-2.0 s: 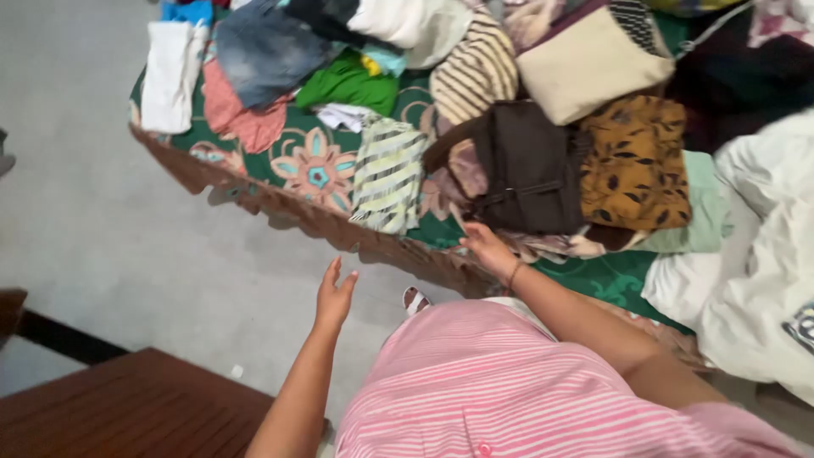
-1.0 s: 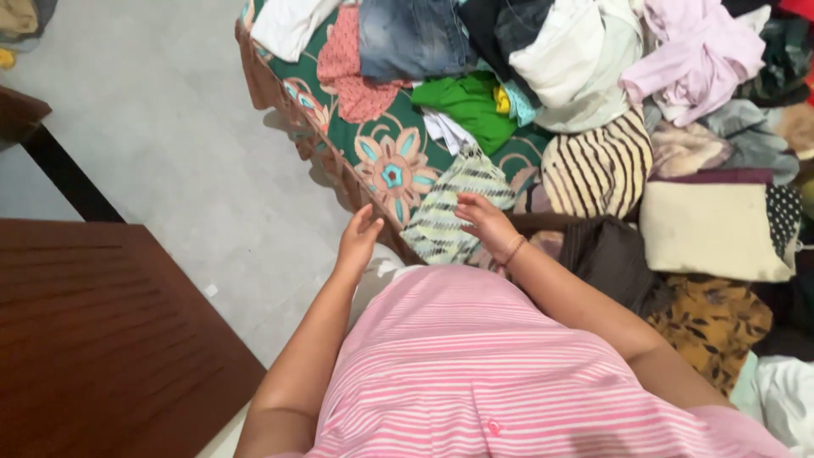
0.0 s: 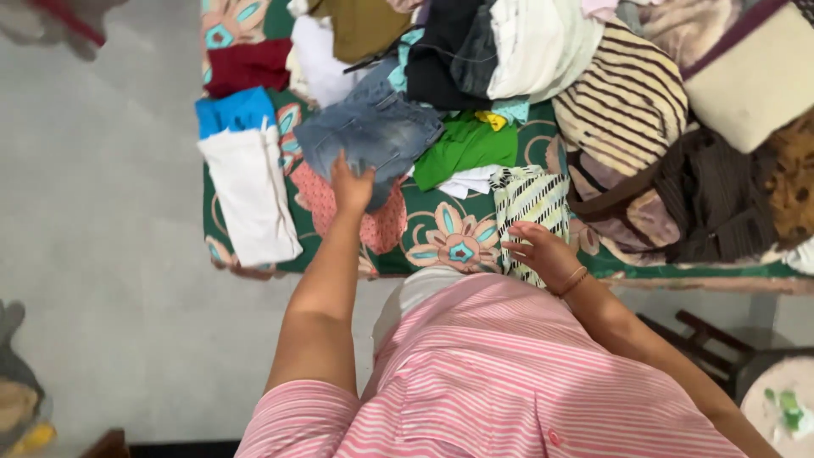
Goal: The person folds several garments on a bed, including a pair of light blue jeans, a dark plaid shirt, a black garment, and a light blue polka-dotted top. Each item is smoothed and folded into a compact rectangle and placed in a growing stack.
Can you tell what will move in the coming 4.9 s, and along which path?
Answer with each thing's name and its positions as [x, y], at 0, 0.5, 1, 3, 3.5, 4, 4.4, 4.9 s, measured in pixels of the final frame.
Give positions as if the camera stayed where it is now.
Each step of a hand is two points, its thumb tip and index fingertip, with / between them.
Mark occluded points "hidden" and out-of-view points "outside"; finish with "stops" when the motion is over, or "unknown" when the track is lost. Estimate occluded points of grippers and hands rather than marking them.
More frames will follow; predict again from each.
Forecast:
light blue jeans: [369, 134] [382, 132] [406, 208] hidden [627, 375] [669, 271] [641, 256] [660, 252]
left hand: [373, 167]/[339, 147] [389, 167]/[387, 150] [422, 271]/[426, 252] unknown
right hand: [527, 229]/[515, 224] [520, 242]/[510, 237] [475, 291]/[486, 223] unknown

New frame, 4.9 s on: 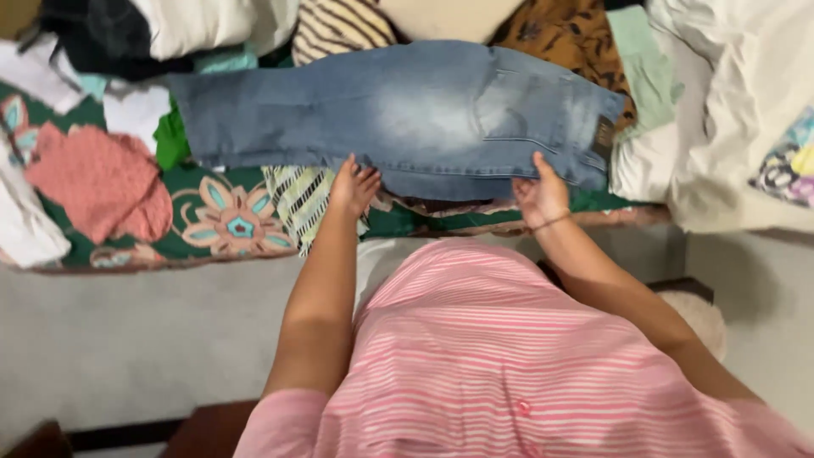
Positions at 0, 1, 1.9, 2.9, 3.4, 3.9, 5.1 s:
light blue jeans: [401, 117] [393, 136] [392, 136] [338, 128] [412, 134] [450, 134] [533, 123]
left hand: [351, 155]/[359, 161] [226, 137]/[242, 131] [214, 149]/[217, 152] [135, 170]/[144, 150] [211, 178]/[211, 175] [300, 173]/[286, 152] [385, 175]/[385, 140]
right hand: [536, 155]/[531, 160] [516, 204]/[517, 204] [482, 213]/[486, 206] [340, 165]/[327, 126] [314, 177]/[316, 141] [393, 112]/[386, 113] [483, 114]/[483, 106]

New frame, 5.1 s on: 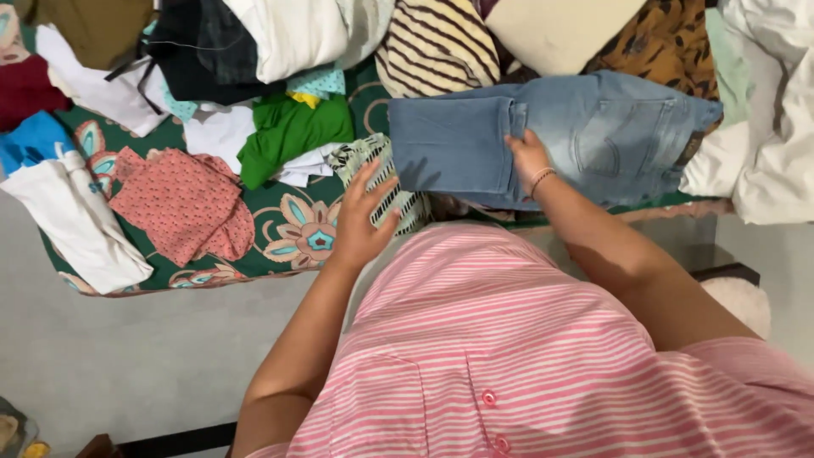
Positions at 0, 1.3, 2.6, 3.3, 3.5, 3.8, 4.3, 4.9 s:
light blue jeans: [553, 140] [476, 144] [485, 153] [558, 133] [562, 141] [552, 147] [590, 139] [593, 129]
left hand: [398, 214]/[396, 180] [343, 173]/[337, 158] [345, 187]/[347, 170] [528, 185]/[526, 127] [488, 159]/[464, 118] [489, 143]/[461, 129] [573, 129]/[571, 115] [462, 132]/[444, 123]
right hand: [498, 138]/[499, 127] [382, 179]/[391, 169] [420, 162]/[435, 135] [595, 146]/[585, 132] [635, 141]/[632, 134] [635, 136]/[640, 138] [628, 163]/[655, 151] [579, 157]/[581, 123]

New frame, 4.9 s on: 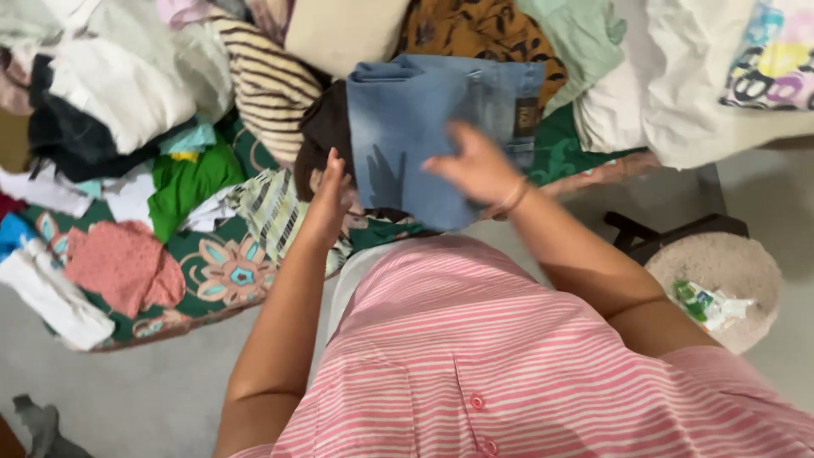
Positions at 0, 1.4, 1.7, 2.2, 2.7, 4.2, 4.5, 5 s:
light blue jeans: [439, 137] [432, 165] [431, 167] [422, 152] [371, 155] [362, 162] [349, 162] [346, 165]
left hand: [333, 163]/[332, 153] [373, 173]/[361, 168] [374, 182]/[372, 178] [350, 159]/[353, 146] [300, 204]/[299, 197] [275, 201]/[273, 190] [276, 207]/[274, 196] [267, 203]/[265, 188]
right hand: [429, 168]/[431, 133] [497, 142]/[509, 130] [498, 144]/[510, 135] [502, 130]/[495, 121] [338, 231]/[322, 197] [410, 185]/[386, 164] [386, 206]/[364, 166] [372, 191]/[353, 153]

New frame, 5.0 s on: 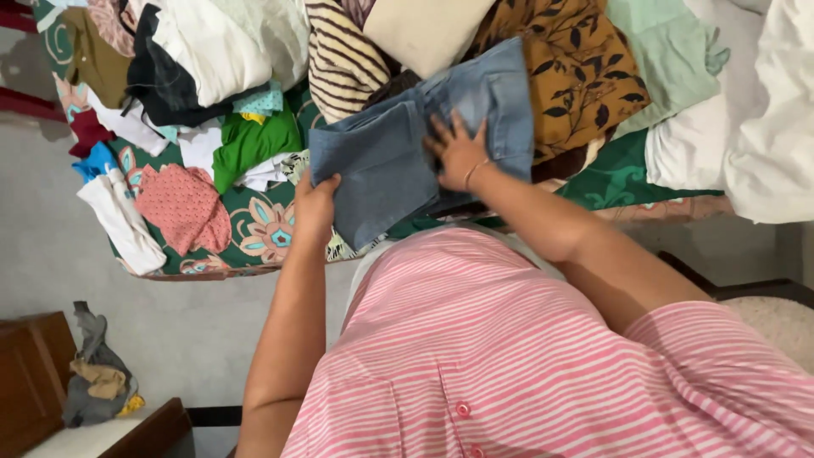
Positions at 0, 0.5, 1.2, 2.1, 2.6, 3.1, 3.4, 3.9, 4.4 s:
light blue jeans: [420, 146] [447, 133] [460, 127] [475, 133] [464, 132] [462, 132] [478, 128] [498, 119] [453, 229]
left hand: [337, 175]/[336, 159] [405, 146]/[379, 112] [414, 180]/[387, 150] [435, 118]/[444, 111] [421, 141]/[386, 126] [413, 105]/[396, 104] [456, 176]/[423, 155] [442, 221]/[449, 175] [394, 361]/[353, 305]
right hand: [439, 177]/[425, 135] [433, 151]/[418, 134] [498, 102]/[506, 93] [459, 176]/[480, 126] [468, 232]/[439, 193] [474, 241]/[451, 212] [475, 234]/[454, 187] [498, 190]/[468, 132] [448, 268]/[424, 259]

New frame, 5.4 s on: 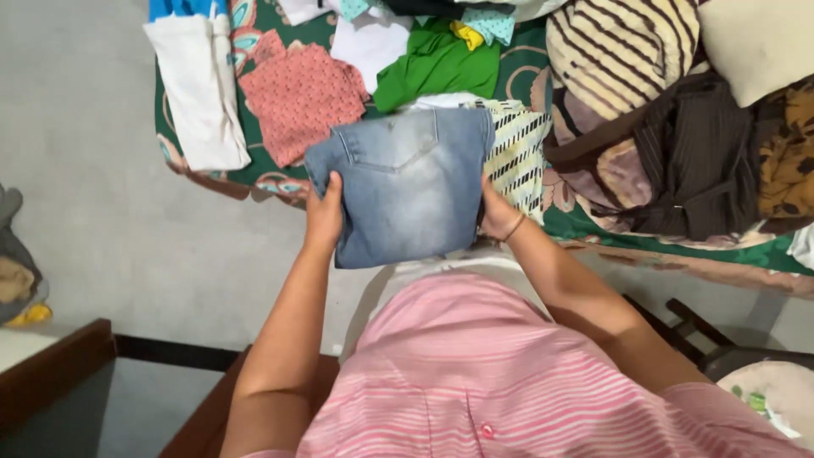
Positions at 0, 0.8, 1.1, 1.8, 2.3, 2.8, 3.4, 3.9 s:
light blue jeans: [404, 184] [381, 177] [398, 176] [425, 169] stops
dark plaid shirt: hidden hidden hidden outside outside [651, 124] [642, 150] [617, 182]
left hand: [337, 171]/[328, 160] [387, 206]/[392, 154] [371, 177]/[356, 124] [360, 207]/[337, 165] [398, 212]/[373, 186] [569, 149]/[543, 114] [699, 305]/[744, 202] [665, 231]/[647, 191]
right hand: [487, 170]/[456, 169] [397, 204]/[390, 161] [416, 187]/[419, 140] outside outside [758, 206]/[765, 167] [754, 283]/[721, 179] [746, 251]/[753, 206]

